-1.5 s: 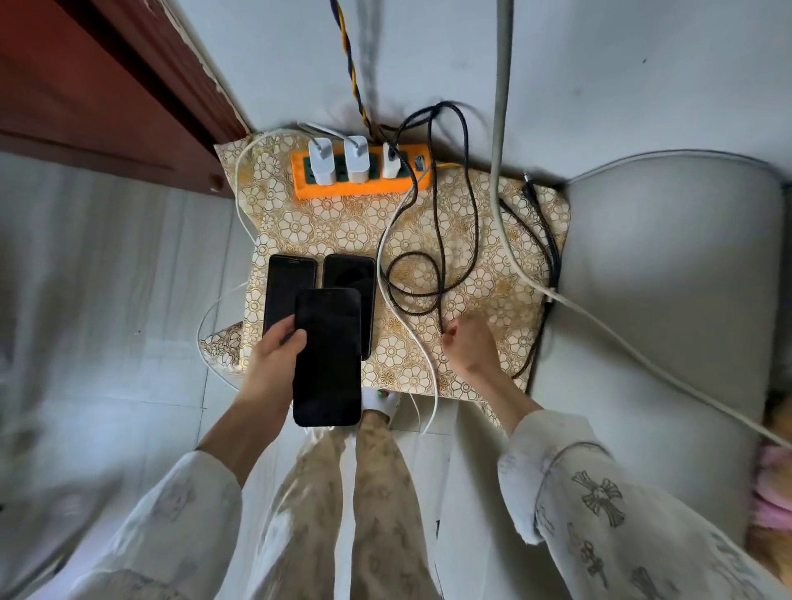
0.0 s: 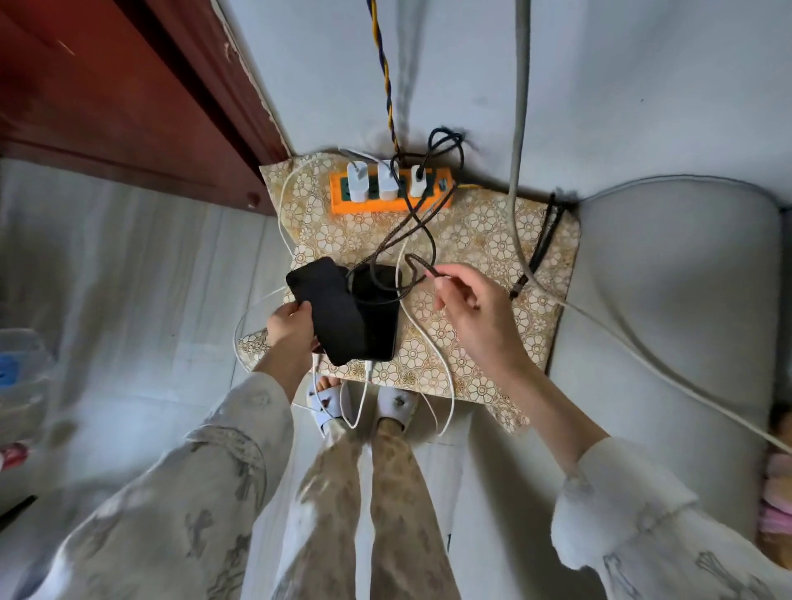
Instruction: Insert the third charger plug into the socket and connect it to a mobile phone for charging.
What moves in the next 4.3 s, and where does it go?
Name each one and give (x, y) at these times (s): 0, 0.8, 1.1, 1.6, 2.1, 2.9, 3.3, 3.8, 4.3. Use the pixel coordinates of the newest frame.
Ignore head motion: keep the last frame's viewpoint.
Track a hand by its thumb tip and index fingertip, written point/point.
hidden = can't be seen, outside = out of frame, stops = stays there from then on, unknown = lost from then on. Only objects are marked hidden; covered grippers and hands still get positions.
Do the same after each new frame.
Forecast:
large black smartphone: (329, 309) (289, 346) stops
black multi-head charging cable: (411, 247) (370, 251) (370, 290) (374, 291) (365, 293) (440, 327) (433, 311) (415, 316) (417, 320)
left hand: (306, 303)/(305, 300) (318, 241)/(335, 250) (177, 264)/(187, 265) (278, 407)/(293, 418) (300, 441)/(315, 446) (309, 332)/(335, 326) (412, 350)/(428, 357) (359, 390)/(379, 410) (332, 326)/(350, 324)
right hand: (437, 283)/(428, 268) (392, 338)/(396, 335) (458, 280)/(464, 297) (448, 284)/(461, 273) (365, 265)/(377, 266) (459, 312)/(466, 313) (468, 315)/(462, 302) (432, 315)/(433, 283) (437, 311)/(412, 316)

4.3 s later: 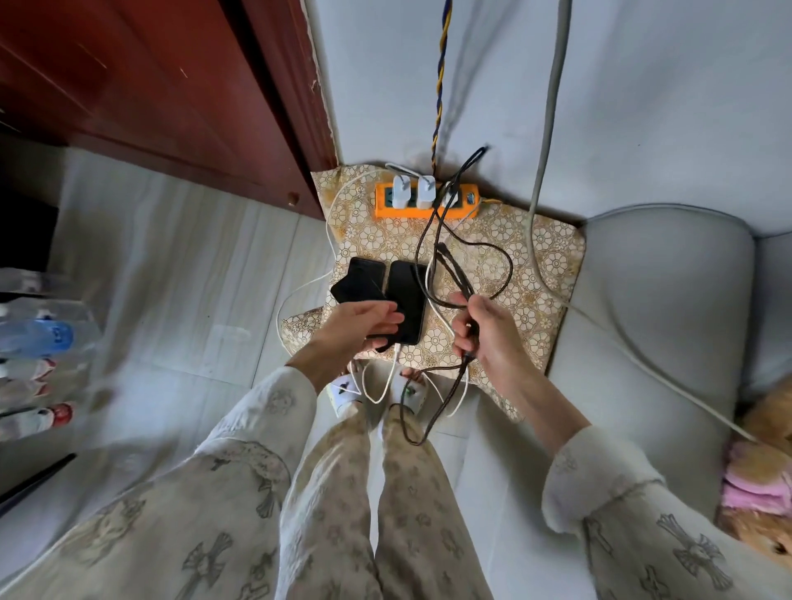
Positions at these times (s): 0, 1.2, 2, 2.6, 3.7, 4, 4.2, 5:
large black smartphone: (359, 291) (359, 291) (369, 307) (367, 301) (328, 293) (328, 289) (331, 283) (434, 281)
black multi-head charging cable: (452, 306) (413, 294) (434, 301) (436, 300) (422, 293) (424, 292) (425, 292) (471, 295)
left hand: (384, 306)/(396, 306) (407, 318)/(394, 318) (378, 298)/(355, 316) (366, 295)/(353, 300) (327, 287)/(334, 283) (326, 281)/(330, 279) (326, 277)/(329, 277) (424, 289)/(423, 282)
right hand: (468, 299)/(448, 302) (391, 284)/(391, 284) (415, 316)/(417, 326) (417, 319)/(416, 328) (384, 304)/(371, 319) (389, 306)/(383, 327) (390, 303)/(389, 328) (431, 315)/(447, 286)

